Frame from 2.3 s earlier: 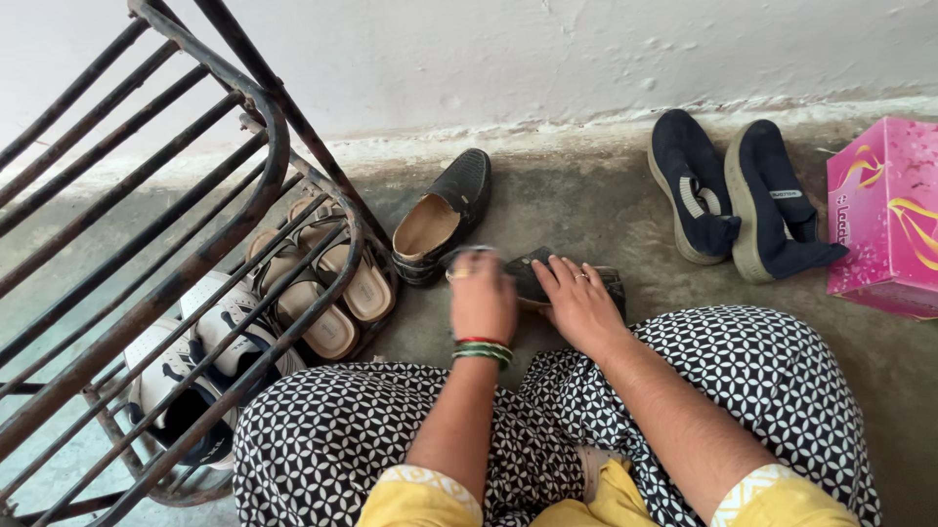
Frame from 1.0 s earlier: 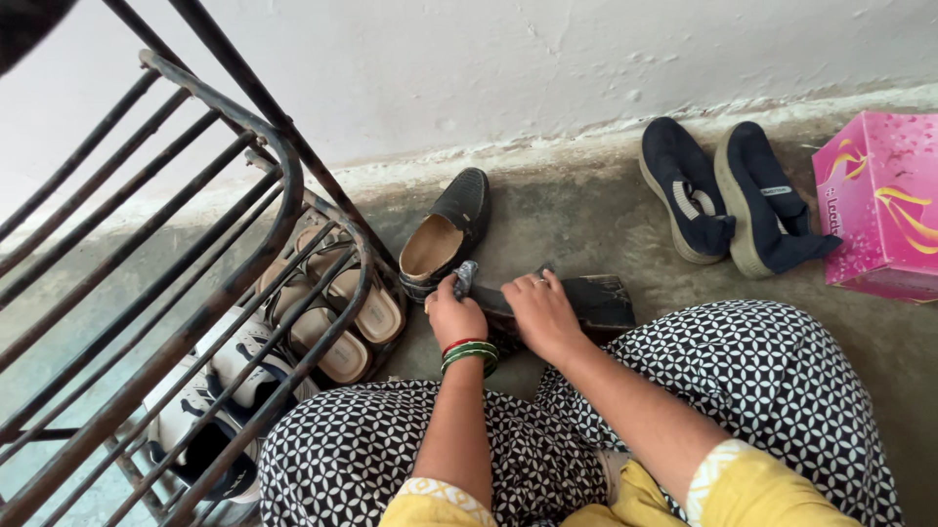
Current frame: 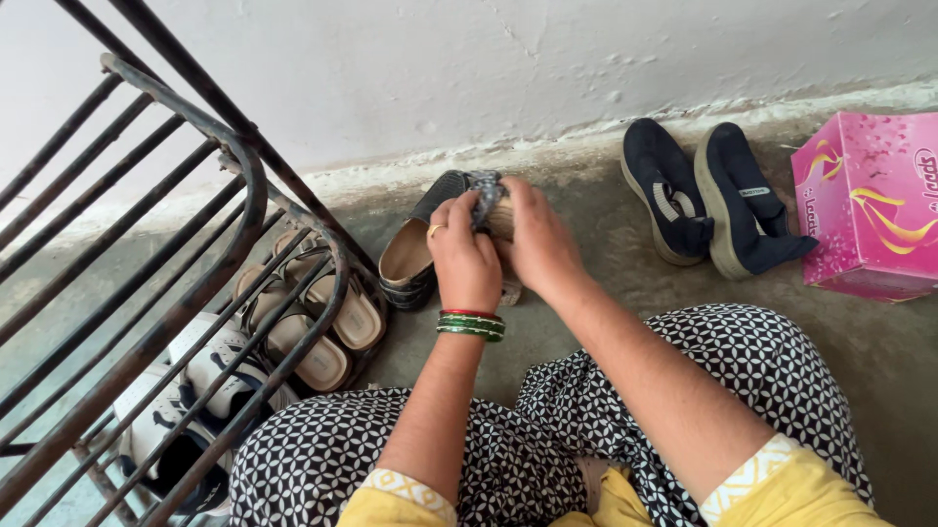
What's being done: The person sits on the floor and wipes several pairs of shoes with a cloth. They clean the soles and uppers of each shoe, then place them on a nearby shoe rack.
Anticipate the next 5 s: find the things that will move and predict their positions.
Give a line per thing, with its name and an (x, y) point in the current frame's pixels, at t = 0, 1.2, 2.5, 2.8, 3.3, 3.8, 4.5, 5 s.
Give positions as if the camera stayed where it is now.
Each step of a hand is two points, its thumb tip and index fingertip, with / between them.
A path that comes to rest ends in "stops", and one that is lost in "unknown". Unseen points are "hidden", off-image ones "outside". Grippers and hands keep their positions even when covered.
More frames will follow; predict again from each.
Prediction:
black leather loafer: (501, 234) (500, 222) (493, 221) (497, 221) (498, 228) (491, 224) (489, 218) (499, 234)
blue patterned cloth: (484, 198) (466, 232) (470, 250) (478, 252) (471, 262) (466, 254) (462, 239) (449, 261)
left hand: (472, 234)/(473, 193) (488, 265)/(459, 223) (494, 278)/(476, 250) (502, 280)/(483, 254) (497, 279)/(476, 263) (498, 273)/(496, 268) (500, 265)/(494, 266) (468, 266)/(463, 268)
right hand: (500, 238)/(510, 181) (497, 210)/(520, 170) (493, 209)/(521, 174) (499, 206)/(530, 171) (503, 205)/(531, 172) (492, 207)/(520, 172) (490, 214)/(520, 174) (504, 208)/(534, 172)

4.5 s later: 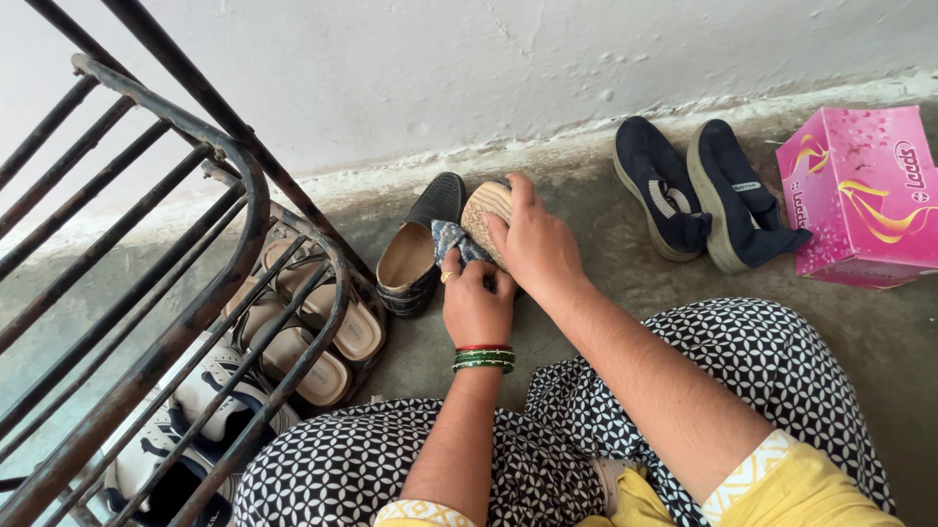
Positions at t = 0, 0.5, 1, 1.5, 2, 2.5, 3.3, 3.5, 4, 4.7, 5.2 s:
black leather loafer: (487, 222) (497, 239) (496, 219) (495, 222) (502, 255) (534, 263) (516, 263) (512, 261) (500, 250) (510, 253) (516, 256)
blue patterned cloth: (457, 244) (443, 267) (467, 238) (460, 238) (454, 278) (486, 260) (476, 255) (471, 250) (463, 287) (466, 243) (489, 278)
left hand: (499, 270)/(492, 272) (463, 272)/(457, 274) (485, 260)/(458, 228) (477, 273)/(448, 228) (454, 284)/(443, 263) (499, 284)/(502, 254) (491, 279)/(483, 253) (490, 277)/(479, 252) (495, 285)/(484, 250) (452, 252)/(445, 216) (499, 268)/(493, 239)
right hand: (489, 218)/(518, 175) (502, 211)/(533, 173) (498, 210)/(526, 170) (495, 217)/(522, 174) (525, 251)/(502, 204) (534, 235)/(547, 196) (510, 249)/(502, 211) (495, 254)/(497, 223) (490, 226)/(485, 208) (485, 242)/(468, 226) (510, 225)/(504, 207)

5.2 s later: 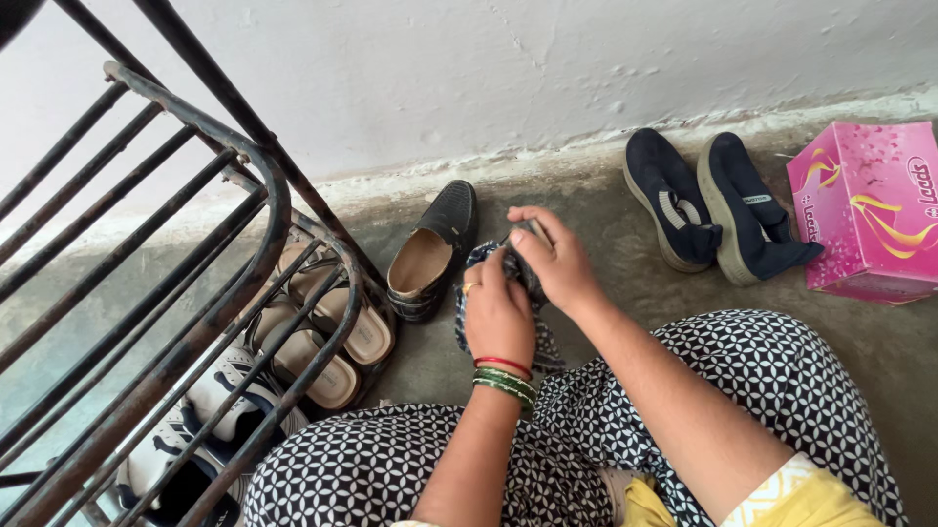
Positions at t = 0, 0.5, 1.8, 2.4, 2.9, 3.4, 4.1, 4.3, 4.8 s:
black leather loafer: (523, 263) (519, 272) (637, 230) (486, 264) (486, 269) (507, 259) (513, 253) (481, 274) (467, 261)
black leather loafer: (431, 250) (431, 250) (431, 250) (431, 250) (431, 250) (431, 250) (451, 216) (529, 236) (523, 250)
blue patterned cloth: (495, 285) (506, 307) (554, 300) (554, 300) (609, 264) (626, 267) stops
left hand: (506, 276)/(500, 246) (491, 278)/(482, 254) (539, 302)/(556, 268) (482, 309)/(484, 311) (476, 319)/(477, 325) (502, 298)/(499, 287) (497, 321)/(495, 318) (485, 317)/(487, 325) (487, 327)/(488, 325)
right hand: (517, 233)/(512, 215) (528, 237)/(517, 221) (708, 189)/(708, 190) (546, 312)/(547, 273) (588, 293)/(595, 270) (423, 304)/(423, 278) (439, 261)/(456, 252) (514, 297)/(525, 288) (540, 321)/(520, 304)

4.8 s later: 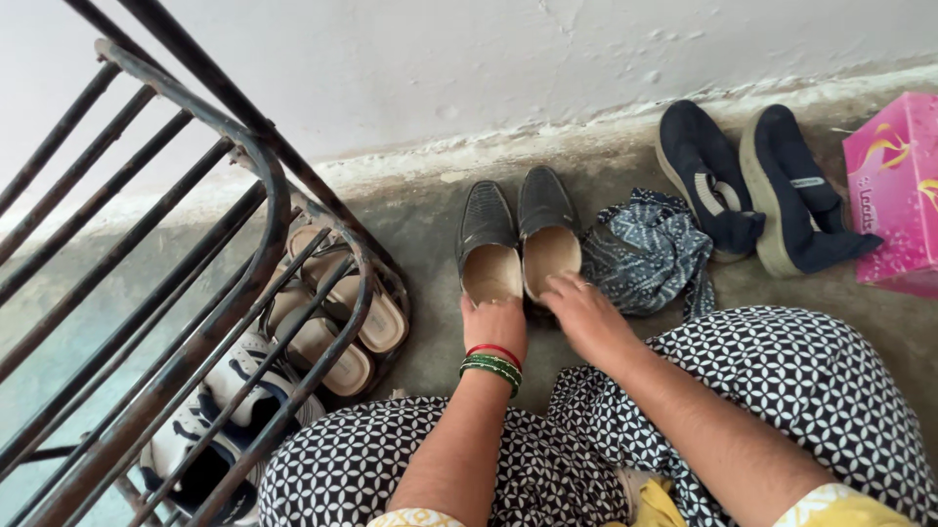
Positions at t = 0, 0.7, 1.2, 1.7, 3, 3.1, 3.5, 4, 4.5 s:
black leather loafer: (490, 246) (494, 257) (501, 274) (512, 312) (252, 287) (248, 283) (251, 280) (229, 320) (229, 320)
black leather loafer: (550, 237) (552, 241) (564, 251) (593, 277) (324, 236) (317, 231) (320, 233) (302, 262) (302, 262)
left hand: (509, 315)/(510, 313) (524, 338)/(501, 326) (540, 336)/(512, 329) (574, 388)/(530, 396) (346, 328)/(309, 345) (348, 319)/(313, 334) (339, 313)/(304, 316) (475, 303)/(440, 266) (526, 313)/(513, 283)
right hand: (566, 311)/(545, 293) (547, 322)/(568, 302) (570, 325)/(588, 309) (607, 379)/(627, 349) (374, 307)/(379, 269) (371, 306)/(364, 267) (376, 315)/(354, 260) (482, 298)/(459, 254) (644, 273)/(660, 232)

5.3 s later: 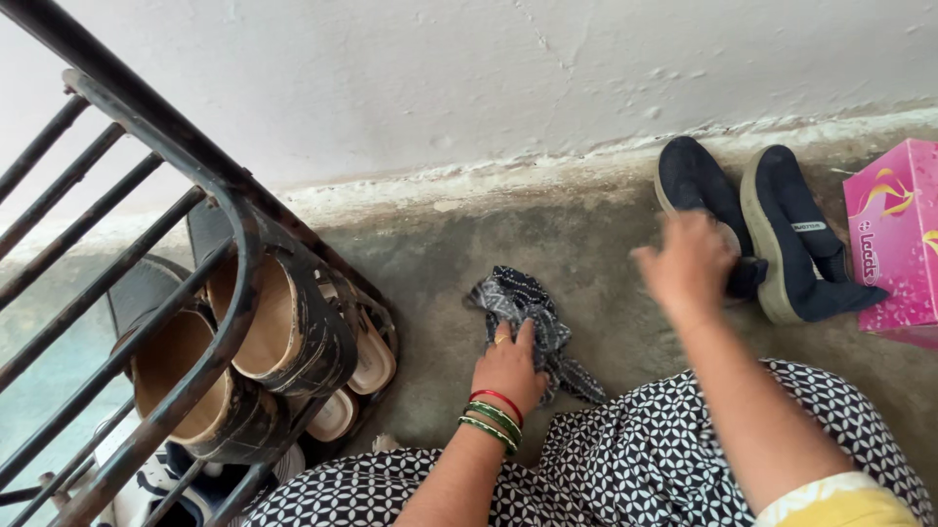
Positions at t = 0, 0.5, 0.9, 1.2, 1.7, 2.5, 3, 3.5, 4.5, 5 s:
blue patterned cloth: (523, 315) (511, 325) (539, 367) (677, 286) (650, 281) (768, 171) (579, 277) (583, 285) (645, 309) (536, 289)
navy slip-on sneaker: (703, 205) (639, 259) (601, 361) (601, 361) (601, 361) (537, 352) (531, 350) (530, 357) (546, 385) (537, 397)
left hand: (546, 381)/(527, 317) (510, 348)/(508, 347) (513, 327)/(515, 312) (567, 375)/(545, 330) (509, 385)/(499, 353) (511, 343)/(494, 331) (513, 333)/(489, 319) (513, 332)/(505, 328) (507, 340)/(500, 343) (517, 345)/(502, 344)
right hand: (640, 258)/(668, 224) (601, 300)/(602, 292) (534, 391)/(552, 304) (673, 265)/(701, 216) (665, 246)/(695, 203) (710, 252)/(748, 222) (591, 306)/(591, 297) (585, 307)/(578, 295) (644, 293)/(659, 277) (546, 298)/(542, 277)

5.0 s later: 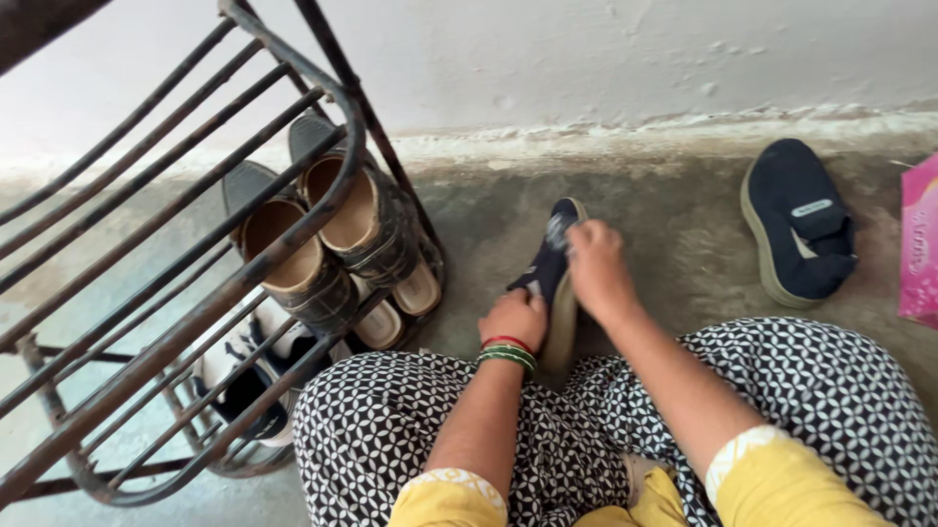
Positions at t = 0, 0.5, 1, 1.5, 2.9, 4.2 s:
blue patterned cloth: (561, 231) (548, 282) (544, 308) (542, 311) (548, 282) (667, 234)
navy slip-on sneaker: (551, 285) (552, 260) (561, 261) (558, 262) (555, 249) (583, 271)
left hand: (538, 295)/(525, 297) (575, 337)/(521, 288) (555, 333)/(535, 301) (547, 326)/(530, 300) (551, 335)/(526, 296) (538, 321)/(531, 294)
right hand: (570, 254)/(568, 235) (572, 298)/(554, 275) (567, 334)/(551, 308) (570, 330)/(549, 307) (575, 308)/(549, 279) (680, 231)/(686, 197)

